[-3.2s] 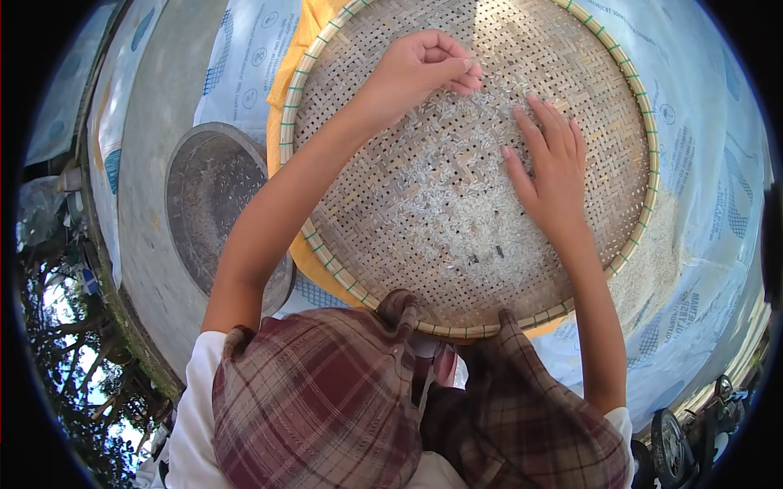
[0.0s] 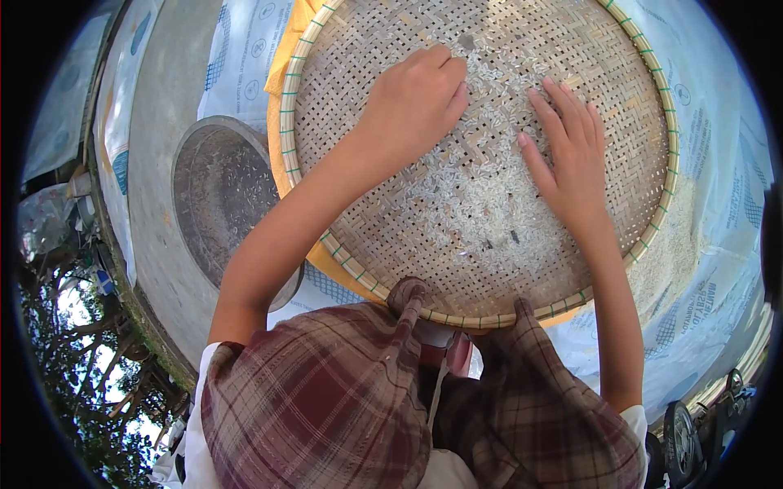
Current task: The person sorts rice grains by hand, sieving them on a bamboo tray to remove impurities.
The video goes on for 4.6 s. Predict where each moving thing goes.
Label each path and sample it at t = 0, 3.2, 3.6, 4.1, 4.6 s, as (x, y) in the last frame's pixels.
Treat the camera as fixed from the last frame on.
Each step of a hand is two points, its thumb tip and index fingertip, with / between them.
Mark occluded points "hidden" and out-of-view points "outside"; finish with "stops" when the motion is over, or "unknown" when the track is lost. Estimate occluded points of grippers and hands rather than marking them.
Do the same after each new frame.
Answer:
pinch of rice grains and husks: hidden (432, 118) (237, 168) hidden hidden
left hand: (462, 90)/(456, 80) (424, 122)/(424, 113) (238, 169)/(241, 169) (286, 123)/(280, 115) (416, 118)/(419, 106)
right hand: (527, 137)/(534, 94) (528, 136)/(535, 94) (526, 144)/(533, 102) (506, 170)/(500, 123) (452, 173)/(448, 121)

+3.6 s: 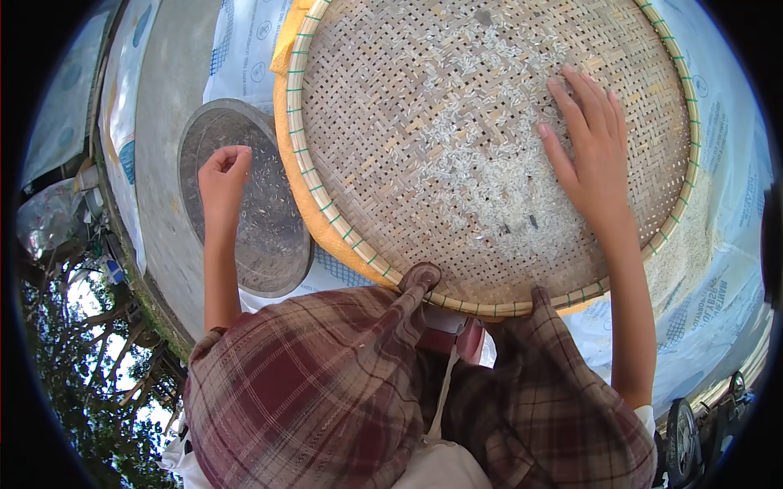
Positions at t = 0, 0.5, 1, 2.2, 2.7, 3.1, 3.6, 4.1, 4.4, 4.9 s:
pinch of rice grains and husks: hidden hidden hidden hidden (418, 75) (419, 76) (413, 73) (407, 70) (288, 79) (238, 155)
left hand: (244, 152)/(247, 151) (293, 101)/(287, 93) (431, 94)/(435, 82) (442, 99)/(437, 91) (414, 86)/(412, 78) (415, 85)/(412, 76) (413, 81)/(411, 73) (403, 78)/(401, 68) (292, 81)/(290, 80) (236, 154)/(238, 153)
right hand: (547, 125)/(555, 82) (526, 151)/(521, 101) (469, 153)/(465, 98) (473, 150)/(472, 100) (474, 151)/(472, 101) unknown

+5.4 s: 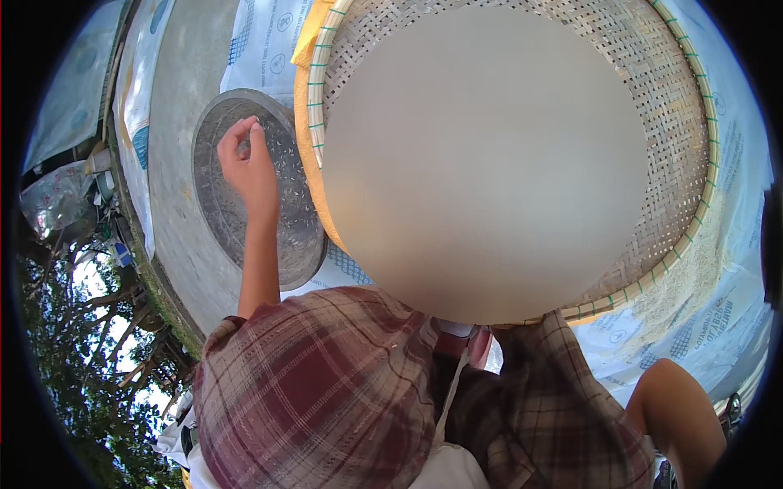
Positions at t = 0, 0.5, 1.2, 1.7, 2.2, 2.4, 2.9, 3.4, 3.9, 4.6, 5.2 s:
left hand: (253, 127)/(251, 119) (440, 80)/(444, 68) (429, 70)/(425, 63) (420, 56)/(427, 47) (421, 57)/(425, 49) (397, 33)/(414, 30) (403, 43)/(414, 27) (408, 54)/(413, 44) (417, 41)/(416, 32) (431, 46)/(423, 40) (424, 53)/(423, 45)

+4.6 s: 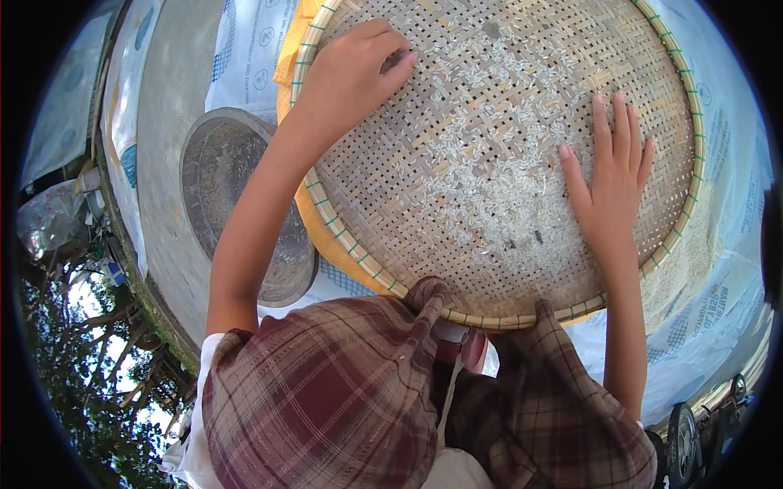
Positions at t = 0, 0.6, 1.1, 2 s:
left hand: (411, 59)/(403, 53) (404, 67)/(403, 59) (407, 78)/(413, 69) (405, 78)/(408, 70)

